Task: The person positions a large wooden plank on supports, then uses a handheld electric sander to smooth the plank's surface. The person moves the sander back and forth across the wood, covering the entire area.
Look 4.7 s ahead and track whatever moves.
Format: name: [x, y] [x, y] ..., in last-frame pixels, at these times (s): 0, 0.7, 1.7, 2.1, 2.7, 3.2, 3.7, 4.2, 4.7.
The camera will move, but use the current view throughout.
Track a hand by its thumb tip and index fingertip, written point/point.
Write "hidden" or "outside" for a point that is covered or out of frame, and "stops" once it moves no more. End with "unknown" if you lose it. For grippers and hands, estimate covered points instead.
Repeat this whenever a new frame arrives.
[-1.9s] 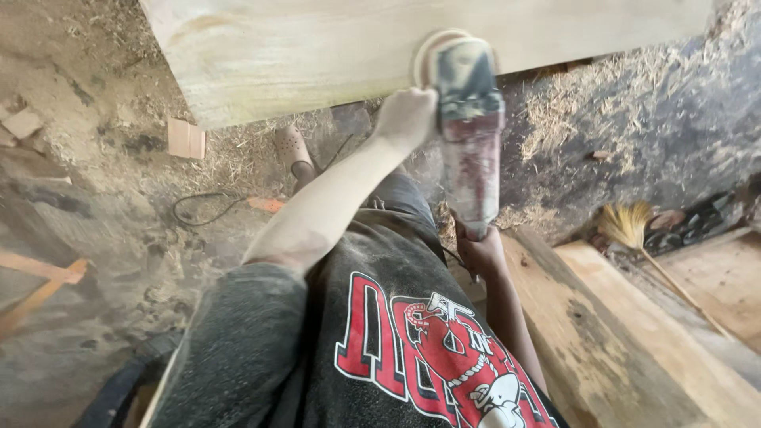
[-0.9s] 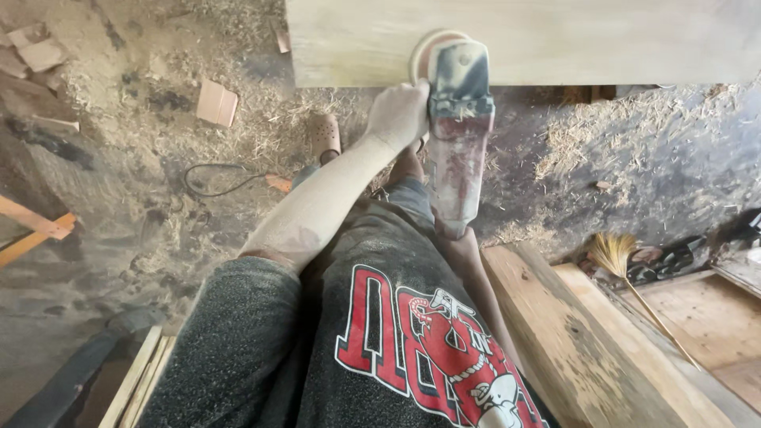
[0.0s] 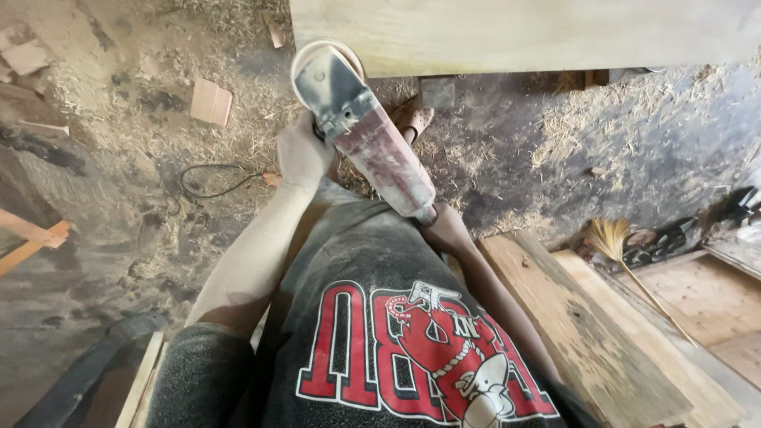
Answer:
red and gray electric sander: [366, 136] [500, 144] [334, 72] [380, 79] [476, 78] [344, 69] [396, 88] [338, 82] [404, 90]
left hand: [321, 126]/[321, 130] [477, 113]/[468, 112] [269, 53]/[277, 41] [341, 44]/[336, 51] [446, 23]/[439, 30] [283, 49]/[296, 30] [363, 50]/[352, 57] [287, 59]/[284, 64] [374, 53]/[362, 63]
right hand: [410, 222]/[423, 220] [463, 244]/[465, 249] [383, 181]/[387, 178] [415, 193]/[418, 188] [459, 193]/[460, 192] [388, 177]/[400, 176] [414, 194]/[421, 198] [395, 184]/[399, 181] [420, 189]/[424, 192]

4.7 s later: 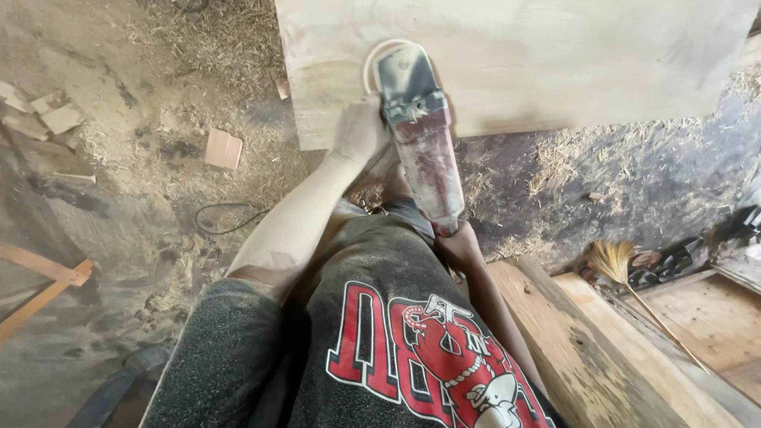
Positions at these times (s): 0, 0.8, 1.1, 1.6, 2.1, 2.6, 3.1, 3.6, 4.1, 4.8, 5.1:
red and gray electric sander: [421, 138] [415, 118] [470, 120] [367, 96] [425, 117] [440, 102] [404, 103] [525, 116] [461, 89] [368, 85] [426, 83]
left hand: [395, 107]/[384, 115] [383, 90]/[376, 101] [448, 71]/[438, 83] [322, 71]/[317, 69] [402, 86]/[385, 95] [398, 64]/[406, 69] [369, 76]/[363, 77] [506, 81]/[498, 80] [426, 42]/[418, 51] [321, 59]/[320, 59] [393, 53]/[383, 53]
right hand: [434, 227]/[438, 230] [439, 223]/[444, 219] [456, 224]/[455, 221] [410, 204]/[414, 199] [442, 221]/[446, 219] [440, 213]/[439, 207] [433, 209]/[440, 206] [491, 223]/[492, 222] [457, 203]/[459, 191] [417, 194]/[419, 191] [449, 198]/[453, 197]

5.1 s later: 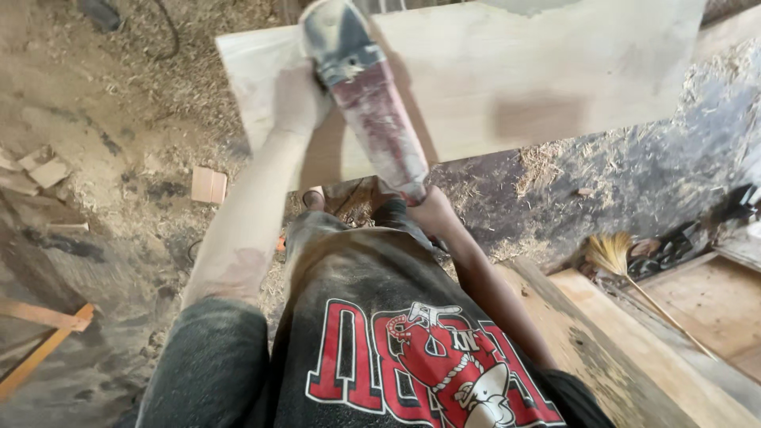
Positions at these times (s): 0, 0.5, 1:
red and gray electric sander: [369, 101] [503, 108] [403, 109]
left hand: [332, 76]/[322, 77] [471, 67]/[469, 71] [361, 70]/[358, 79]
right hand: [408, 210]/[412, 209] [477, 222]/[476, 216] [419, 217]/[420, 213]

